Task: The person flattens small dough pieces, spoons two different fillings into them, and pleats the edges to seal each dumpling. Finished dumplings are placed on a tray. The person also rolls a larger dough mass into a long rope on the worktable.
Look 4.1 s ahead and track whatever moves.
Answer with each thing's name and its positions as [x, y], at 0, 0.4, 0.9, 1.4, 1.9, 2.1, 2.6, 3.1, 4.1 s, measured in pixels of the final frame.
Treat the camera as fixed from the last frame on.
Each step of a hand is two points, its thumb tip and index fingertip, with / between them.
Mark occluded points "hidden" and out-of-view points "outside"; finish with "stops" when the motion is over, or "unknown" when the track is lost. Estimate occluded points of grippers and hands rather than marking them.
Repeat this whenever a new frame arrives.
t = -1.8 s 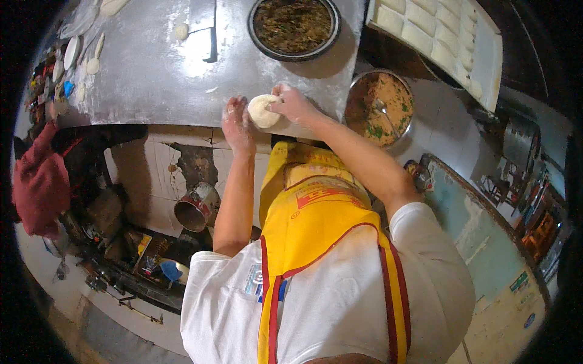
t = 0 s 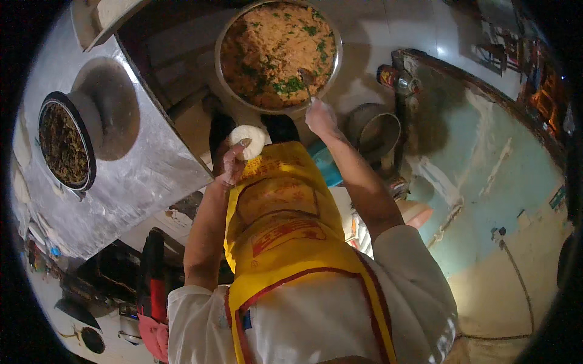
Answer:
larger dough wrapper / pleated dumpling: [247, 141] [244, 142] [240, 134] [245, 103] [274, 65] [261, 61] [265, 66] [277, 71] [286, 77]
metal spoon: [308, 86] [295, 91] [285, 86] [299, 75] [309, 75] [309, 68] [312, 67] [312, 76] [305, 64]
left hand: [244, 140]/[247, 133] [241, 142]/[243, 136] [238, 133]/[239, 127] [249, 106]/[247, 95] [286, 68]/[276, 56] [271, 58]/[264, 50] [271, 62]/[266, 53] [286, 71]/[282, 58] [283, 69]/[284, 58]
right hand: [312, 105]/[314, 107] [296, 98]/[296, 99] [284, 94]/[285, 92] [312, 89]/[304, 88] [326, 85]/[324, 85] [329, 83]/[325, 85] [337, 79]/[333, 80] [338, 86]/[326, 85] [312, 65]/[305, 62]

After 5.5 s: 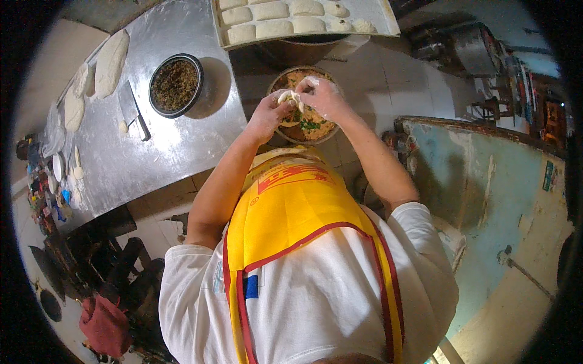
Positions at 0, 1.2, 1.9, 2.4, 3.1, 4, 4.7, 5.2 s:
larger dough wrapper / pleated dumpling: [290, 102] [292, 106] [293, 105] [296, 101] [289, 90] [296, 89] [297, 86] [302, 82]
left hand: [292, 103]/[296, 96] [290, 100]/[296, 93] [289, 97]/[296, 92] [292, 94]/[298, 87] [289, 89]/[289, 80] [296, 86]/[299, 76] [274, 70]/[300, 72] [282, 60]/[307, 67]
right hand: [298, 95]/[298, 92] [302, 96]/[304, 93] [301, 99]/[302, 95] [303, 92]/[305, 88] [303, 83]/[303, 82] [305, 81]/[306, 74] [310, 81]/[310, 76] [312, 77]/[313, 72]

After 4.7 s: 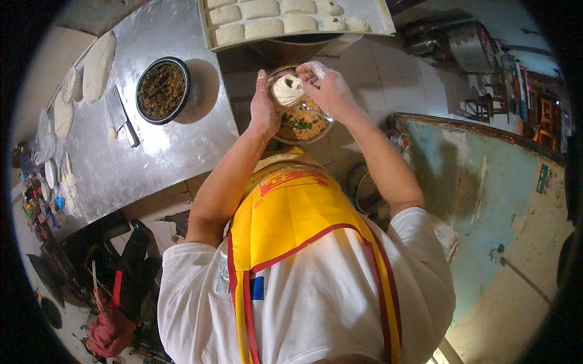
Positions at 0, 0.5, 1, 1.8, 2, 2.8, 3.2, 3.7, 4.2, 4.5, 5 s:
larger dough wrapper / pleated dumpling: [288, 90] [293, 86] [287, 85] [295, 90] [300, 95] [356, 14] [350, 9] stops
smaller dough piece / pleated dumpling: [112, 133] [112, 133] [112, 133] [112, 133] [112, 133] [112, 133] [112, 133] [112, 133] [115, 136] [142, 166] [171, 159]
left hand: [264, 74]/[291, 74] [271, 63]/[298, 70] [264, 65]/[295, 74] [270, 72]/[302, 72] [281, 73]/[306, 80] [235, 129]/[219, 110] [234, 132]/[219, 111] [236, 132]/[221, 115] [120, 133]/[114, 126] [153, 167]/[145, 157] [190, 152]/[170, 134]
right hand: [301, 86]/[301, 80] [303, 82]/[304, 75] [301, 80]/[300, 73] [308, 91]/[308, 84] [307, 98]/[306, 83] [358, 16]/[356, 9] [350, 9]/[352, 4] [373, 12]/[371, 9] [321, 135]/[318, 133] [295, 146]/[295, 140] [230, 156]/[229, 150]

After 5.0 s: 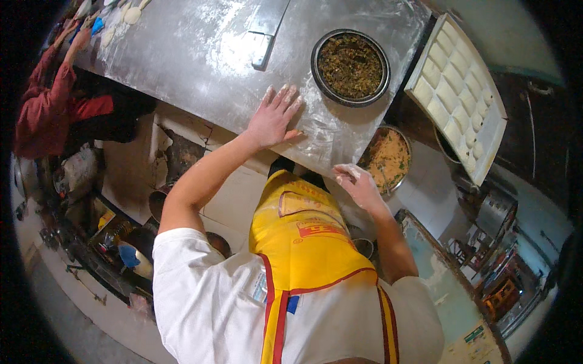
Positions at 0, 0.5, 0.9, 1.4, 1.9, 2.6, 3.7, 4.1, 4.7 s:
smaller dough piece / pleated dumpling: [279, 118] [272, 128] [266, 130] [350, 160] [362, 188] [364, 184] [364, 167] [375, 169] [392, 173]
left hand: [297, 130]/[297, 95] [278, 111]/[265, 81] [232, 117]/[224, 105] [342, 156]/[346, 153] [356, 182]/[356, 179] [358, 185]/[362, 183] [361, 170]/[358, 165] [373, 173]/[375, 165] [388, 170]/[390, 166]
right hand: [340, 177]/[338, 167] [290, 106]/[289, 101] [275, 130]/[276, 120] [353, 157]/[348, 152] [387, 189]/[389, 192] [390, 191]/[392, 182] [392, 202]/[387, 195] [398, 200]/[395, 194] [388, 183]/[389, 180]

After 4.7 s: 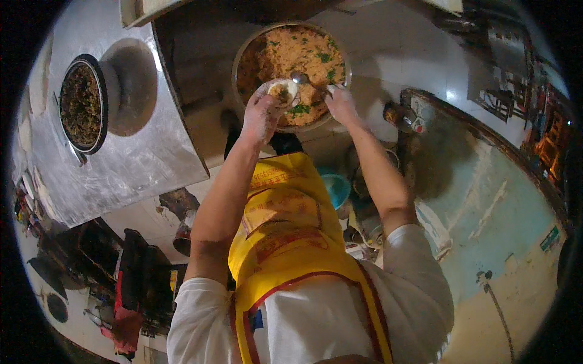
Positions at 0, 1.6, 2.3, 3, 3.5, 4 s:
smaller dough piece / pleated dumpling: [282, 93] [260, 104] [253, 101] [255, 112] [255, 125] [258, 115]
left hand: [278, 93]/[283, 82] [259, 102]/[264, 80] [248, 99]/[262, 85] [253, 112]/[261, 89] [249, 111]/[270, 95] [257, 107]/[272, 92]
right hand: [326, 91]/[328, 84] [274, 101]/[276, 96] [274, 97]/[275, 87] [273, 111]/[277, 104] [266, 124]/[268, 109] [269, 116]/[270, 98]

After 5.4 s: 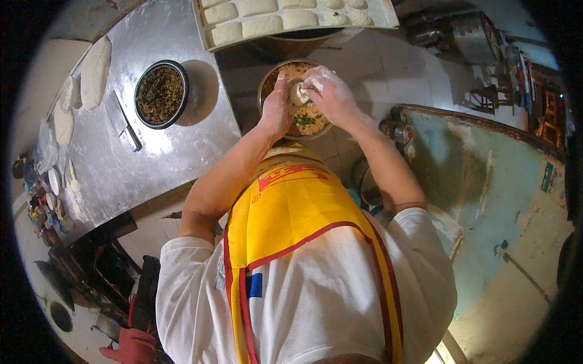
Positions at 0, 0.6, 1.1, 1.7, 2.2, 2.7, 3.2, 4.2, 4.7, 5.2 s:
smaller dough piece / pleated dumpling: [300, 93] [301, 91] [303, 93] [309, 100] [321, 93] [385, 15] [377, 17] stops
left hand: [279, 75]/[303, 79] [282, 70]/[305, 78] [284, 73]/[306, 85] [293, 77]/[312, 83] [294, 66]/[327, 79] [240, 125]/[233, 109] [242, 126]/[234, 110] [262, 117]/[247, 96] [287, 109]/[272, 76] [300, 109]/[290, 74]
right hand: [307, 86]/[307, 80] [312, 85]/[313, 81] [312, 90]/[310, 82] [311, 99]/[311, 91] [317, 100]/[312, 85] [379, 17]/[383, 15] [382, 19]/[383, 20] [339, 118]/[337, 120] [346, 118]/[342, 115] [345, 115]/[342, 114]

